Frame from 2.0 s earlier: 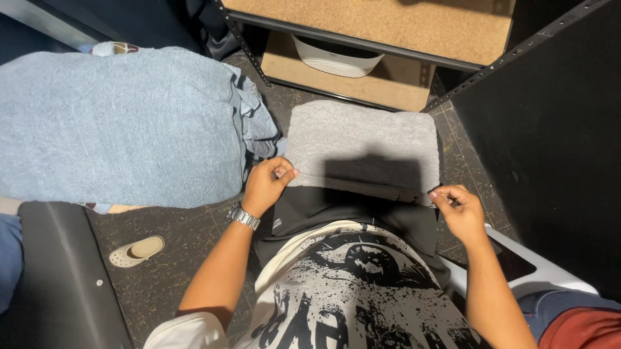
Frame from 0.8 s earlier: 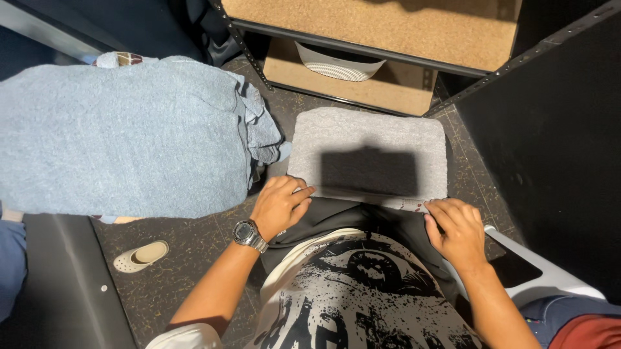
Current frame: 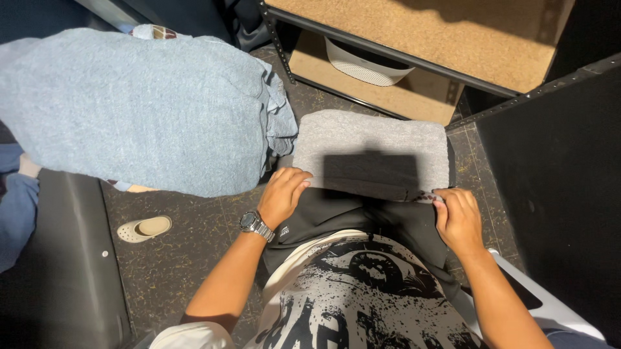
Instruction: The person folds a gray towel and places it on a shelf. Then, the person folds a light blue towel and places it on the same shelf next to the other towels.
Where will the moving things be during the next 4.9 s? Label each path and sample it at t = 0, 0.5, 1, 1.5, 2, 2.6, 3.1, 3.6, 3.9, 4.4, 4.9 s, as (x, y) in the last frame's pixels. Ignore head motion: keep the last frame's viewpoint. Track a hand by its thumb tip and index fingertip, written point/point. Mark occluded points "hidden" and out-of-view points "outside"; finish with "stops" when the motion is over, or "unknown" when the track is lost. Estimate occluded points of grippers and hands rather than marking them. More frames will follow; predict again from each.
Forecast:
gray towel: (372, 157) (367, 159) (366, 163) (365, 162) (365, 155) (402, 71) (370, 158) (367, 164) (367, 163) (364, 160) (369, 151)
left hand: (309, 188)/(313, 182) (306, 185)/(306, 188) (308, 197)/(308, 187) (333, 216)/(326, 193) (336, 196)/(328, 175) (342, 49)/(341, 49) (332, 210)/(314, 193) (326, 204)/(317, 191) (325, 201)/(319, 194) (322, 202)/(320, 187) (326, 177)/(319, 173)
right hand: (438, 205)/(436, 199) (440, 198)/(437, 199) (436, 210)/(435, 207) (401, 228)/(415, 199) (404, 205)/(422, 189) (487, 68)/(501, 56) (412, 216)/(425, 202) (404, 224)/(417, 201) (407, 220)/(416, 208) (404, 213)/(411, 202) (415, 185)/(417, 181)

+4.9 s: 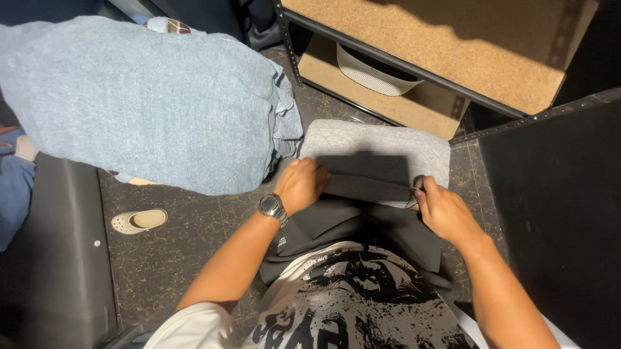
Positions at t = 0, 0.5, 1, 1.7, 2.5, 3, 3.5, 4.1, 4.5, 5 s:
gray towel: (375, 163) (375, 163) (375, 164) (381, 147) (381, 155) (380, 161) (376, 161) (380, 157) (388, 139) (382, 158)
left hand: (331, 185)/(323, 181) (340, 180)/(326, 175) (349, 218)/(330, 176) (343, 158)/(336, 145) (342, 193)/(332, 164) (347, 175)/(335, 168) (345, 183)/(344, 174) (359, 199)/(343, 157) (351, 152)/(347, 129) (337, 180)/(340, 160)
right hand: (418, 199)/(420, 196) (421, 198)/(423, 198) (396, 226)/(421, 193) (418, 188)/(425, 166) (406, 201)/(426, 184) (417, 195)/(427, 194) (423, 195)/(423, 188) (407, 198)/(425, 170) (427, 172)/(438, 147) (421, 207)/(443, 188)

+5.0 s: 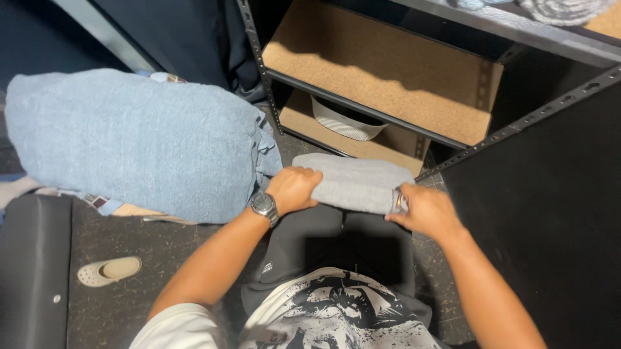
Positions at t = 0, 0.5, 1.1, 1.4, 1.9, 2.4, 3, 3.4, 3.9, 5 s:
gray towel: (353, 183) (350, 194) (349, 196) (349, 188) (347, 181) (342, 185) (344, 177) (352, 137) (341, 189) (328, 191)
left hand: (316, 205)/(317, 187) (324, 225)/(317, 205) (340, 256)/(323, 212) (340, 216)/(318, 196) (333, 188)/(314, 190) (334, 225)/(321, 194) (328, 205)/(315, 176) (317, 148)/(322, 124) (307, 223)/(312, 199) (331, 236)/(307, 205)
right hand: (392, 224)/(408, 206) (381, 243)/(395, 218) (361, 247)/(387, 216) (366, 228)/(387, 205) (373, 205)/(387, 195) (371, 234)/(387, 203) (368, 208)/(381, 183) (389, 162)/(398, 135) (379, 236)/(385, 211) (356, 230)/(363, 199)

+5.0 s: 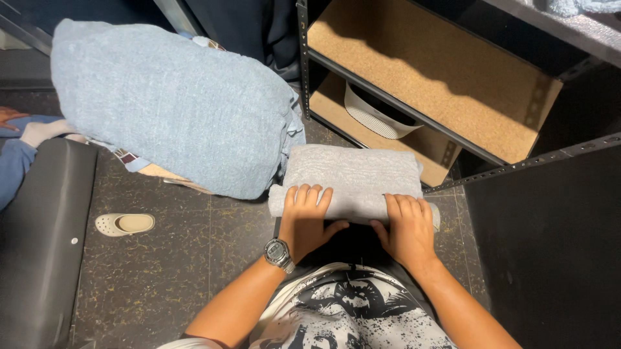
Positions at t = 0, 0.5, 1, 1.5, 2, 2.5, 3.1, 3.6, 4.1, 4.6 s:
gray towel: (354, 185) (351, 181) (361, 179) (367, 183) (378, 180) (387, 180) (391, 187) (393, 192) (397, 182) (395, 182)
left hand: (350, 231)/(331, 195) (346, 199)/(320, 190) (353, 189)/(328, 186) (355, 206)/(346, 190) (366, 204)/(350, 174) (360, 206)/(354, 170) (367, 217)/(368, 185) (367, 230)/(369, 185) (388, 179)/(363, 175) (370, 189)/(370, 173)
right hand: (374, 230)/(388, 200) (369, 203)/(385, 193) (377, 196)/(394, 191) (383, 233)/(405, 206) (383, 214)/(411, 194) (392, 220)/(420, 198) (401, 240)/(422, 217) (388, 237)/(424, 216) (408, 203)/(424, 208) (404, 212)/(422, 206)

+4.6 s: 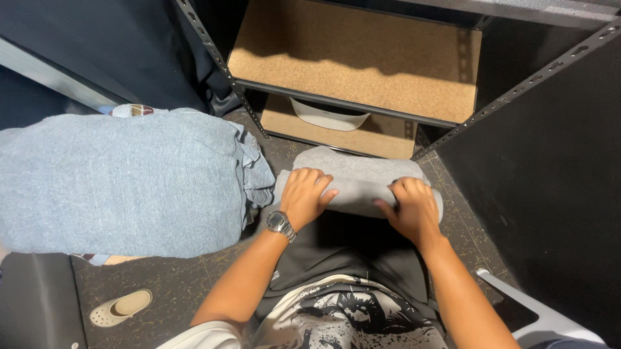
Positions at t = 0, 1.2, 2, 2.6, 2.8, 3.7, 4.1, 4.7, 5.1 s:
gray towel: (358, 184) (359, 182) (354, 194) (391, 104) (377, 139) (356, 198) (355, 201) (350, 186) (351, 189)
left hand: (337, 199)/(332, 184) (332, 207)/(329, 170) (316, 239)/(317, 200) (323, 110)/(338, 76) (322, 150)/(334, 127) (331, 228)/(332, 209) (342, 245)/(328, 205) (341, 187)/(315, 189) (336, 209)/(326, 194)
right hand: (377, 209)/(391, 197) (385, 218)/(394, 183) (399, 253)/(397, 217) (456, 117)/(458, 95) (443, 156)/(440, 140) (396, 257)/(402, 218) (378, 243)/(394, 209) (380, 196)/(397, 191) (384, 208)/(393, 192)

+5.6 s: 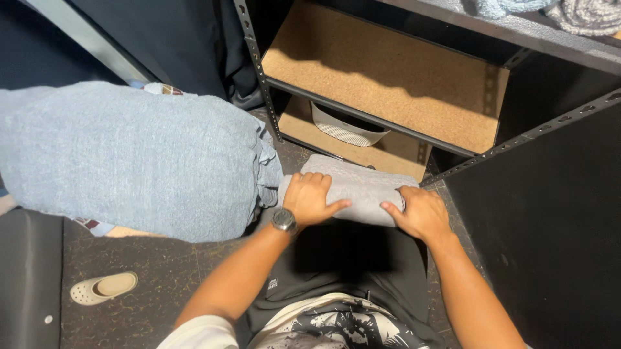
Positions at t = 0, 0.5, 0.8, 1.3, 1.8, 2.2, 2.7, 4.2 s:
gray towel: (359, 194) (363, 191) (361, 193) (362, 188) (365, 203) (364, 204) (368, 203) (342, 187)
left hand: (350, 209)/(327, 190) (354, 191)/(339, 173) (347, 218)/(340, 193) (343, 216)/(343, 172) (342, 239)/(341, 197) (343, 244)/(357, 204) (365, 222)/(347, 190) (333, 195)/(340, 205)
right hand: (387, 209)/(401, 203) (396, 194)/(409, 192) (390, 233)/(410, 207) (390, 225)/(405, 188) (397, 255)/(406, 217) (394, 248)/(409, 221) (380, 248)/(397, 204) (356, 222)/(361, 191)

